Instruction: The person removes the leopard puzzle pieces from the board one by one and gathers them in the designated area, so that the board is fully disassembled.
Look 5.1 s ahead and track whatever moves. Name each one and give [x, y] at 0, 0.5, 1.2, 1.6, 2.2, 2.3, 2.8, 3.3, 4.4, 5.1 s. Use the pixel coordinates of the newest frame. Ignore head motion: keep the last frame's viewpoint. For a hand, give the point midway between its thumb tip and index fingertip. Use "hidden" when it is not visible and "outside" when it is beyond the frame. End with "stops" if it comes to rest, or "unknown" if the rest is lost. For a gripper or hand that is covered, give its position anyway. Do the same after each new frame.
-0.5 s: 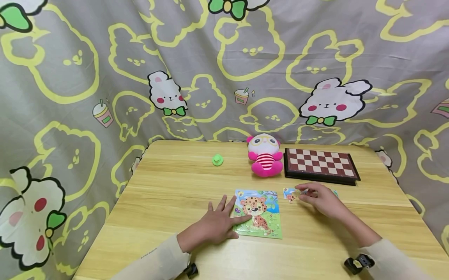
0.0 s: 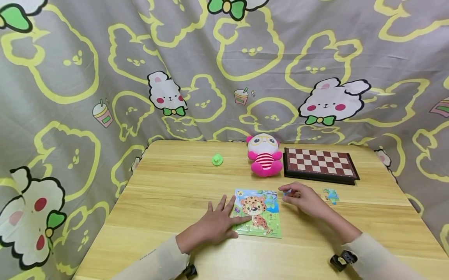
puzzle piece with purple flower and leopard cheek: [241, 211] [241, 211] [241, 211] [241, 211] [241, 211] [241, 211] [241, 211] [242, 210] [244, 207] [254, 208]
right hand: [282, 194] [264, 201] [248, 206] [245, 208] [245, 211] [245, 211] [244, 210] [244, 207] [247, 201] [257, 201]

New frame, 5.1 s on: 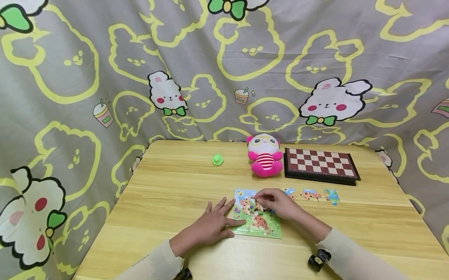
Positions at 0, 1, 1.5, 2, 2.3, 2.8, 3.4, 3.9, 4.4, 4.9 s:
puzzle piece with purple flower and leopard cheek: [255, 208] [285, 211] [290, 211] [291, 212] [292, 213] [292, 213] [291, 214] [291, 214] hidden hidden
right hand: [258, 201] [285, 205] [292, 207] [293, 208] [293, 208] [293, 208] [292, 208] [286, 206] [274, 205] [264, 208]

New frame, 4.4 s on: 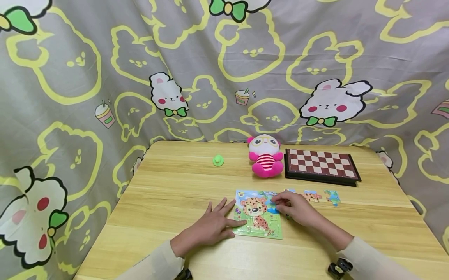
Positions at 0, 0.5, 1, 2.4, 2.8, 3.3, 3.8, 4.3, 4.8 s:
right hand: [275, 206] [264, 209] [261, 212] [259, 212] [259, 212] [261, 210] [259, 208] [259, 205] [261, 202]

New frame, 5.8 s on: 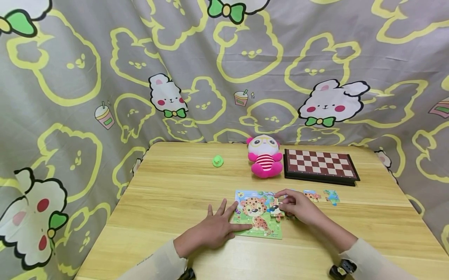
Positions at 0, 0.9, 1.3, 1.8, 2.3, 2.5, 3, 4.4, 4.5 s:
puzzle piece with leopard nose: [277, 211] [302, 214] [313, 216] stops
right hand: [277, 202] [303, 205] [315, 208] [318, 210] [316, 209] [316, 209] [316, 209] [308, 207] [305, 206]

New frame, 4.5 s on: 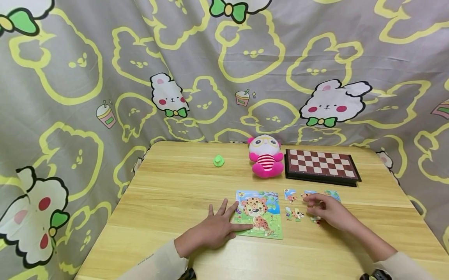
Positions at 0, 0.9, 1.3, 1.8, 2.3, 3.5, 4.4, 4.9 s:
puzzle piece with blue pond and green grass: [273, 214] [273, 214] [273, 214] [273, 214] [273, 213] [272, 212] [286, 208] [299, 208]
right hand: [306, 207] [279, 210] [272, 213] [271, 215] [270, 215] [269, 211] [283, 204] [297, 204]

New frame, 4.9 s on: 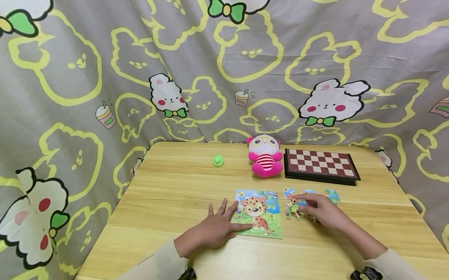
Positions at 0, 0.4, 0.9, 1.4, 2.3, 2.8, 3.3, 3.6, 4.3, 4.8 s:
puzzle piece with blue pond and green grass: [299, 208] [311, 208] [327, 212] [339, 215] stops
right hand: [297, 203] [309, 205] [325, 208] [338, 213] [337, 214] [336, 214] [336, 213] [333, 212] [314, 208] [295, 209]

